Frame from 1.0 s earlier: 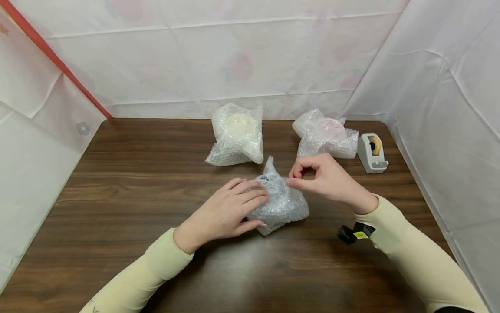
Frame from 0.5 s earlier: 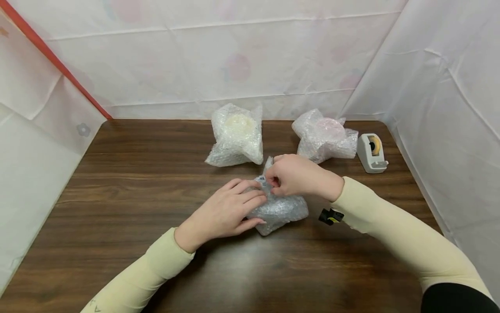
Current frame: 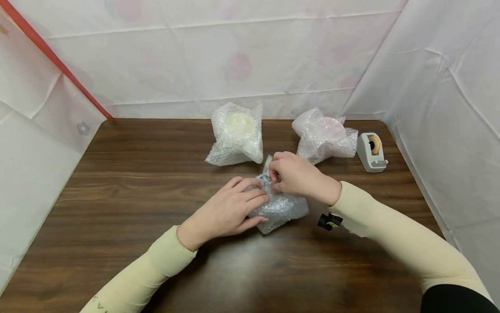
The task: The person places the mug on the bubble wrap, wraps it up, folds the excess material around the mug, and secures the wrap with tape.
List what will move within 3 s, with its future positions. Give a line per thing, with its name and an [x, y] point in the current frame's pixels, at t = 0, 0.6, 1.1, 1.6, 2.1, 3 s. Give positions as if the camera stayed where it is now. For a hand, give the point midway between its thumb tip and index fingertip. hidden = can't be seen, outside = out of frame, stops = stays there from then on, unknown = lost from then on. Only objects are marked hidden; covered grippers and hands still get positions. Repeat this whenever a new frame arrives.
right hand: [268, 187] [266, 181] [267, 175] [266, 171] [267, 178] unknown

